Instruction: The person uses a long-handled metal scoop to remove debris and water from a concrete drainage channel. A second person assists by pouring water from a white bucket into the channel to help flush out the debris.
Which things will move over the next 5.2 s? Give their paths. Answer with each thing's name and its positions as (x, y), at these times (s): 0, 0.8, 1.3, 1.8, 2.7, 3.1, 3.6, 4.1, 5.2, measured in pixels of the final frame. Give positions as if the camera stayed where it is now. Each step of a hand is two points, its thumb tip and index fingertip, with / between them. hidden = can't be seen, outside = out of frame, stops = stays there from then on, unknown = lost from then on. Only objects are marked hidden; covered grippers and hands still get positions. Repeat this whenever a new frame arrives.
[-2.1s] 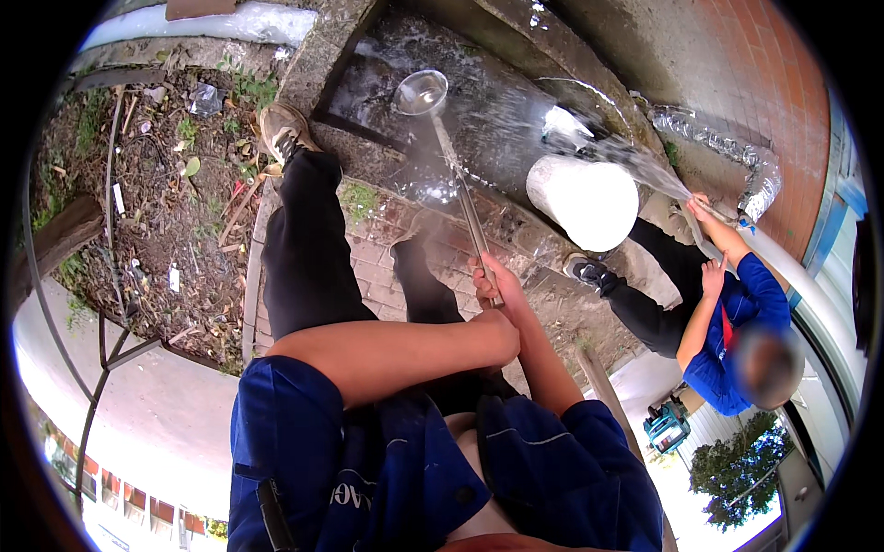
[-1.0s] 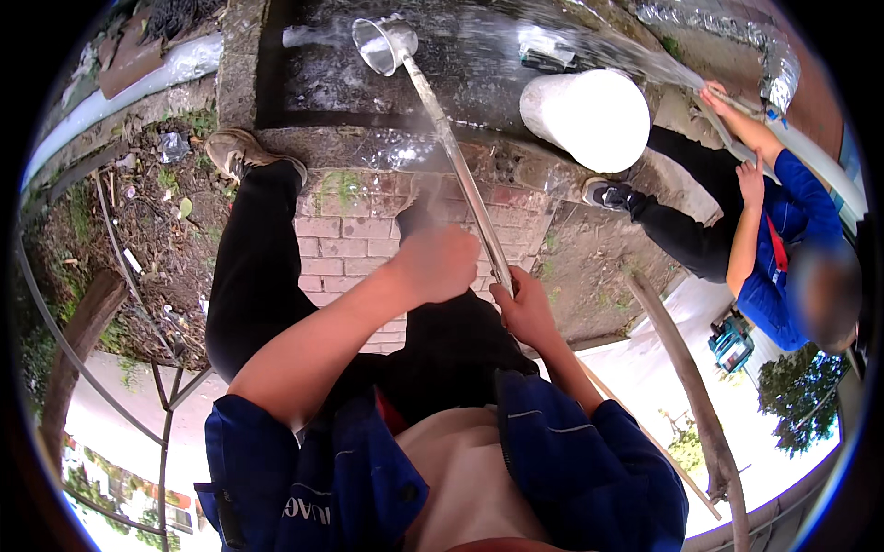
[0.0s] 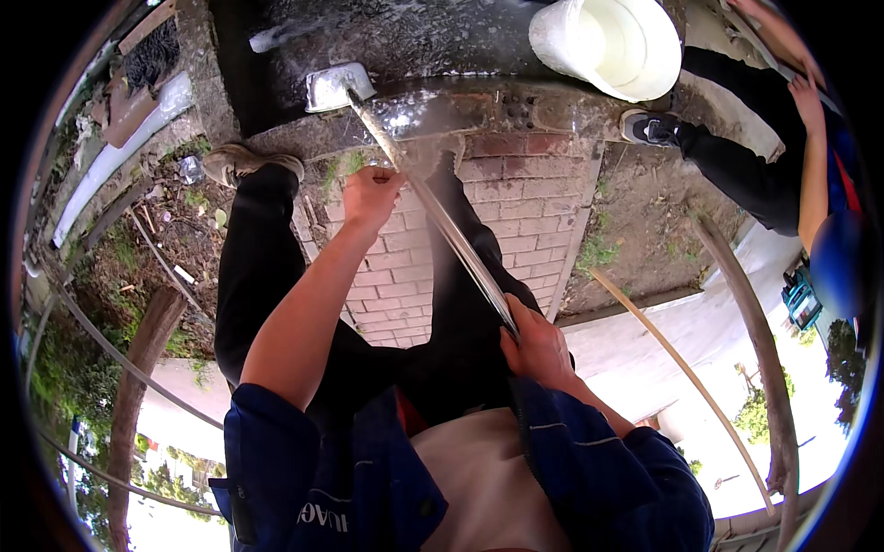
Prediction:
long-handled metal scoop: (414, 181) (440, 202) (448, 214) (451, 213) (438, 172) (432, 172) (438, 195) (427, 188) (432, 181)
left hand: (403, 175)/(396, 180) (419, 175)/(414, 176) (427, 189)/(423, 184) (424, 179)/(420, 176) (423, 177)/(420, 171) (418, 168)/(413, 161) (403, 153)/(403, 147) (412, 170)/(406, 162) (417, 164)/(410, 152)
right hand: (504, 332)/(511, 293) (502, 327)/(508, 298) (485, 310)/(490, 293) (483, 293)/(489, 284) (465, 249)/(472, 245) (455, 254)/(465, 246) (454, 252)/(462, 246) (448, 257)/(451, 254) (456, 248)/(462, 245)

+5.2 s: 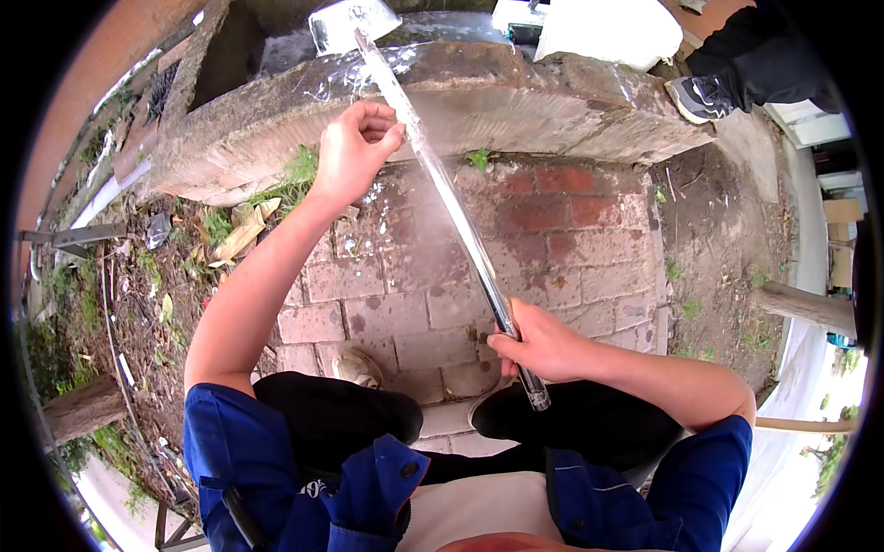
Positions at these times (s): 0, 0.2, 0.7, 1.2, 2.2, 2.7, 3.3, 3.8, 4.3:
long-handled metal scoop: (430, 163) (435, 163) (434, 165) (448, 169) (439, 161) stops
left hand: (402, 131)/(391, 119) (406, 132)/(393, 121) (404, 128)/(395, 119) (411, 132)/(413, 121) (395, 146)/(392, 141) (404, 116)/(410, 107) (401, 120)/(414, 105) (385, 122)/(383, 113) (359, 117)/(354, 114)
right hand: (492, 340)/(505, 334) (496, 342)/(508, 335) (496, 339)/(505, 331) (504, 331)/(510, 334) (499, 329)/(511, 322) (502, 328)/(521, 307) (517, 321)/(531, 306) stops

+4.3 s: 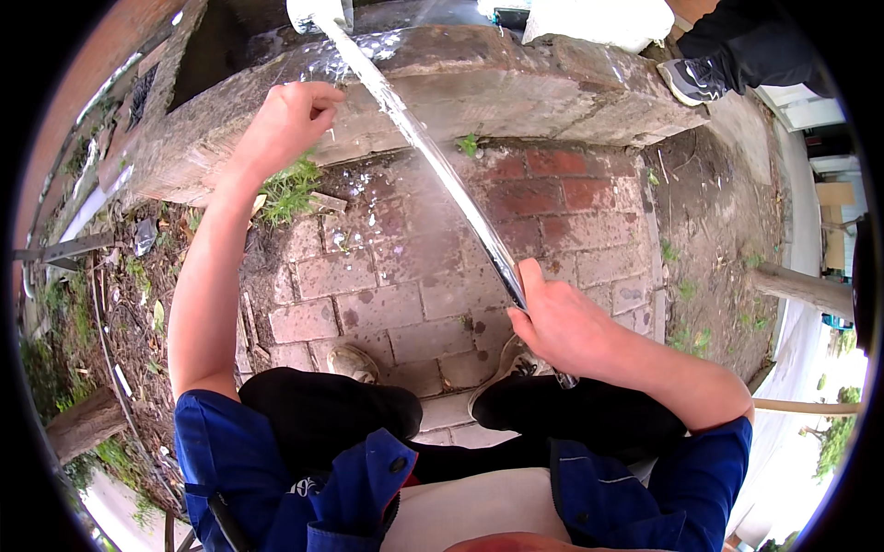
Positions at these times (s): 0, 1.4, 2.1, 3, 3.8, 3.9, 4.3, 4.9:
long-handled metal scoop: (424, 145) (432, 149) (427, 146) (440, 144) (428, 124) (427, 125) (423, 122) (422, 120)
left hand: (343, 106)/(338, 103) (374, 99)/(385, 105) (382, 122)/(390, 108) (393, 89)/(405, 80) (378, 99)/(385, 74) stops
right hand: (517, 312)/(535, 289) (518, 290)/(526, 293) (517, 291)/(526, 289) (526, 289)/(538, 287) (555, 261)/(564, 250) (561, 261)/(564, 249) stops

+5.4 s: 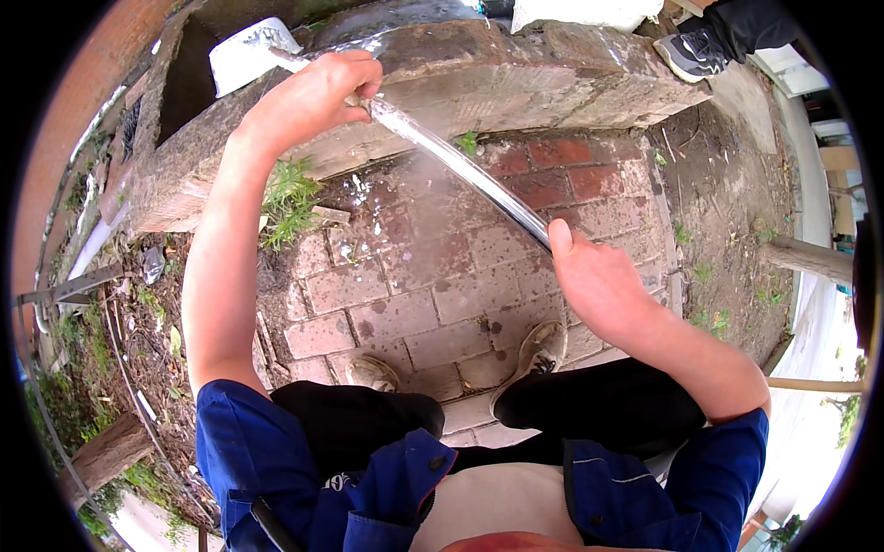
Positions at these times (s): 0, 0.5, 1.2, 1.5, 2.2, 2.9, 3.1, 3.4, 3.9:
long-handled metal scoop: (413, 132) (412, 151) (393, 153) (389, 154) (385, 150) (390, 148) stops
left hand: (360, 112)/(360, 89) (359, 126)/(355, 102) (343, 125)/(334, 120) (341, 129)/(330, 124) (346, 128)/(334, 124) (342, 121)/(349, 119) (342, 122)/(351, 119) (347, 117)/(357, 115) (342, 121)/(355, 118)
right hand: (570, 259)/(570, 247) (530, 287)/(544, 280) (522, 305)/(540, 290) (517, 311)/(539, 293) (530, 296)/(538, 287) (544, 289)/(547, 279) (546, 285)/(548, 277) (548, 282)/(552, 272) (556, 276)/(558, 266)

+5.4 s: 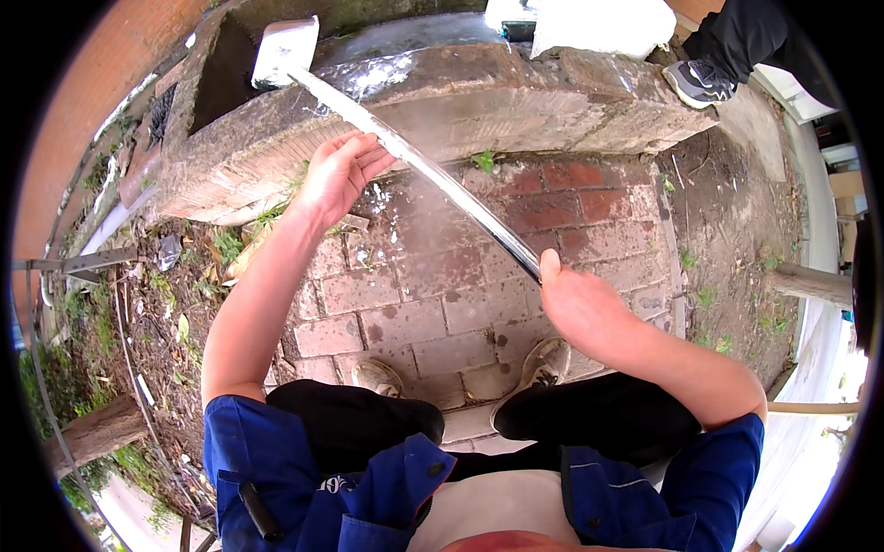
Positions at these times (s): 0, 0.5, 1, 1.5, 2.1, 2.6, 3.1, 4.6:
long-handled metal scoop: (412, 157) (428, 171) (433, 171) (422, 151) (430, 156) (428, 159) (419, 155) (431, 143)
left hand: (366, 136)/(377, 134) (349, 134)/(356, 138) (335, 132)/(347, 130) (375, 130)/(389, 131) (391, 131)/(402, 132) (386, 137)/(381, 128) (390, 127)/(388, 124) (392, 129)/(386, 111)
right hand: (555, 287)/(557, 280) (540, 294)/(542, 275) (530, 293)/(532, 270) (549, 292)/(559, 286) (554, 296)/(567, 284) (548, 300)/(562, 285) (548, 299)/(560, 286) (556, 292)/(560, 286)

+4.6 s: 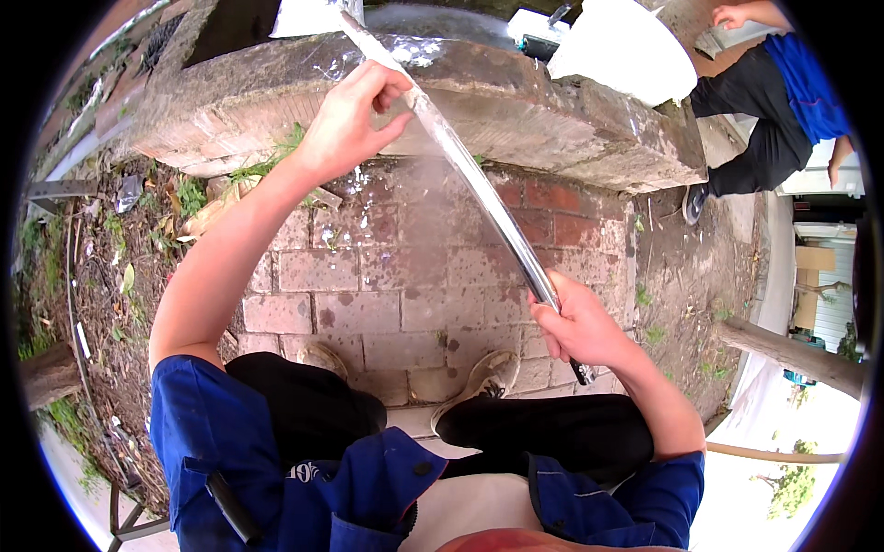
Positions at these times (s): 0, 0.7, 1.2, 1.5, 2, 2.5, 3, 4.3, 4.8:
long-handled metal scoop: (442, 134) (432, 142) stops
left hand: (405, 109)/(405, 88) (399, 112)/(386, 104) (388, 113)/(379, 104) (394, 104)/(386, 102) (397, 113)/(389, 97) (398, 113)/(387, 108) (396, 106)/(386, 98) (396, 111)/(378, 97) (400, 106)/(395, 109)
right hand: (534, 311)/(538, 307) (517, 318)/(532, 307) (520, 312)/(538, 303) (516, 316)/(535, 306) (515, 318)/(533, 303) (522, 310)/(538, 299) (517, 312)/(535, 302) (530, 314)/(539, 303) (541, 308)/(545, 297)

